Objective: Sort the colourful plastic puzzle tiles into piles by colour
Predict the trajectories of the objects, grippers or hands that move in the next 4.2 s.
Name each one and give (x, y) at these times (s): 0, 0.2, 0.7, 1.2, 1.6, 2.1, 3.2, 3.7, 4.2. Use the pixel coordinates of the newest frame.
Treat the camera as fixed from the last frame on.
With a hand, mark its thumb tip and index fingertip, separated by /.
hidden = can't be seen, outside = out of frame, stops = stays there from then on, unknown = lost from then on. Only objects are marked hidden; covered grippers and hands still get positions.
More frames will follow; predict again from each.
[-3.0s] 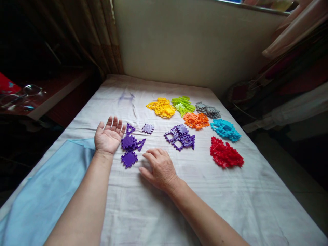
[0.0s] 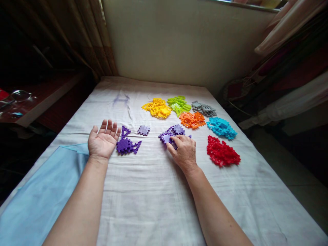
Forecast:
purple triangle tile: (136, 146) (136, 146) (136, 146) (136, 146) (137, 147) (145, 151) (164, 135) (168, 136) (168, 136)
purple square tile: (128, 149) (128, 149) (128, 149) (128, 149) (128, 149) (128, 149) (128, 149) (130, 151) (135, 158)
right hand: (168, 143)/(169, 139) (167, 142)/(169, 139) (172, 143)/(174, 139) (154, 150)/(152, 149) (134, 156)/(138, 145) (145, 157)/(148, 150) (164, 136)/(164, 136) (131, 159)/(134, 142) (136, 166)/(141, 152)

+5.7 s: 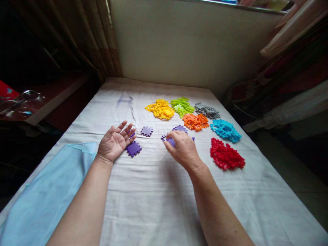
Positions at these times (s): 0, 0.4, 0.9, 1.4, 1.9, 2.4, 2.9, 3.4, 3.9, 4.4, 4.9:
purple square tile: (133, 148) (134, 150) (144, 142) (167, 137) (167, 136) (167, 136) (167, 136) (167, 136) hidden hidden hidden
purple triangle tile: (133, 135) (132, 134) (131, 134) (131, 134) (140, 138) (143, 142) (158, 133) (179, 131) hidden hidden hidden
purple square tile: (147, 131) (147, 131) (147, 131) (147, 131) (147, 131) (147, 131) (147, 131) (147, 131) (147, 131) (146, 132) (171, 132)
left hand: (116, 124)/(125, 123) (118, 125)/(128, 124) (101, 124)/(108, 122) (106, 122)/(114, 120) (113, 123)/(123, 122) stops
right hand: (166, 142)/(166, 140) (134, 160)/(139, 150) (146, 149)/(148, 144) (167, 139)/(169, 136) (145, 145)/(145, 139) (146, 147)/(147, 145) (160, 138)/(161, 136) (181, 134)/(180, 132) (153, 137)/(153, 134) (147, 137)/(149, 133) (170, 138)/(173, 134)

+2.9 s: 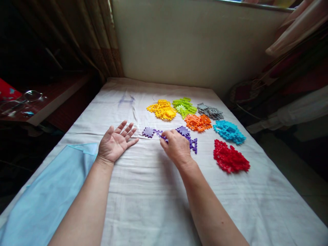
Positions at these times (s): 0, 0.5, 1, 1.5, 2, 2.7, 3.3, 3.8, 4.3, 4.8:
purple triangle tile: (160, 134) (181, 132) hidden hidden hidden hidden hidden hidden hidden hidden
purple square tile: (149, 133) (149, 133) (149, 133) (148, 133) (173, 133) hidden hidden hidden hidden hidden
pile of purple tiles: (184, 136) (184, 136) (184, 136) (184, 136) (184, 136) (184, 136) (175, 138) (145, 134) (141, 135) (141, 135)
pile of red tiles: (230, 158) (230, 158) (230, 158) (230, 158) (230, 158) (230, 158) (199, 146) (166, 146) (169, 141) (169, 141)
pile of blue tiles: (229, 132) (229, 132) (229, 132) (229, 132) (229, 132) (229, 132) (229, 132) (229, 132) (224, 130) (189, 131)
pile of orange tiles: (198, 123) (198, 123) (198, 123) (198, 123) (198, 123) (198, 123) (198, 123) (198, 123) (198, 123) (179, 117)
left hand: (115, 124)/(125, 122) (115, 124)/(125, 122) (115, 124)/(125, 122) (115, 124)/(125, 123) (115, 124)/(125, 122) (116, 127)/(122, 124) (115, 127)/(120, 124) (114, 127)/(119, 124) stops
right hand: (162, 139)/(162, 137) (184, 135)/(182, 133) (155, 138)/(154, 135) (149, 138)/(151, 134) (172, 139)/(175, 135) (247, 149)/(242, 145) (199, 138)/(198, 136) (175, 131)/(173, 125) (230, 121)/(226, 122) (188, 122)/(185, 120)

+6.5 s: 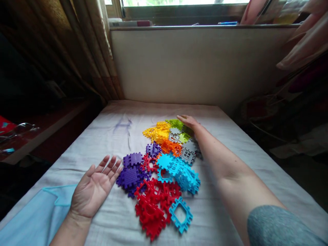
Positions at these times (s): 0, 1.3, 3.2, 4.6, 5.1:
pile of green tiles: (180, 128) (157, 163) hidden hidden hidden
pile of grey tiles: (189, 149) (197, 151) hidden hidden hidden
pile of yellow tiles: (158, 132) (158, 132) (158, 132) (146, 137) (131, 193)
heap of mixed colourful tiles: hidden hidden (140, 177) (147, 186) (137, 214)
left hand: (98, 166)/(105, 157) (102, 165)/(109, 156) (131, 169)/(126, 154) (154, 136)/(152, 136) outside/(133, 190)
right hand: (175, 117)/(179, 117) (200, 138)/(201, 135) (129, 167)/(142, 144) (150, 131)/(150, 129) (149, 241)/(152, 187)

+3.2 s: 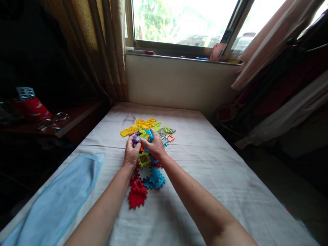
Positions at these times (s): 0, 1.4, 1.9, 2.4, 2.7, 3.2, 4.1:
pile of yellow tiles: (139, 126) (149, 127) (143, 153) hidden hidden hidden hidden
heap of mixed colourful tiles: (147, 147) (150, 156) (148, 158) (146, 145) (146, 145) (146, 144) (149, 144)
red square tile: (137, 197) (137, 197) (137, 197) (137, 197) (137, 197) (153, 149) hidden
left hand: (142, 141)/(137, 135) (155, 125)/(153, 126) (144, 177)/(144, 151) (144, 165)/(142, 150) (137, 167)/(138, 156) (136, 174)/(135, 161) (144, 146)/(138, 137)
right hand: (140, 140)/(148, 129) (152, 122)/(151, 122) (154, 171)/(155, 149) (153, 161)/(154, 146) (145, 195)/(143, 172) (149, 154)/(152, 143) (152, 136)/(153, 132)

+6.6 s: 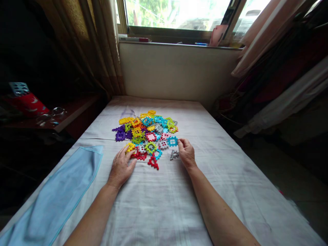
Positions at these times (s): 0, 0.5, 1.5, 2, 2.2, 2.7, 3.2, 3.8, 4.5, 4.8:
blue square frame tile: (172, 141) (192, 140) (194, 143) stops
blue round-hole tile: (157, 154) (157, 154) (157, 155) (176, 144) (189, 140) (194, 142) stops
blue lattice tile: hidden hidden hidden hidden hidden hidden hidden (133, 141) (128, 140) (155, 148)
right hand: (179, 141)/(176, 142) (198, 140)/(197, 140) (159, 159)/(157, 158) (180, 139)/(178, 141) (193, 137)/(193, 138) (200, 140)/(199, 140) (198, 142)/(196, 141) (196, 143)/(193, 142) (197, 143)/(194, 142) (181, 142)/(178, 141)

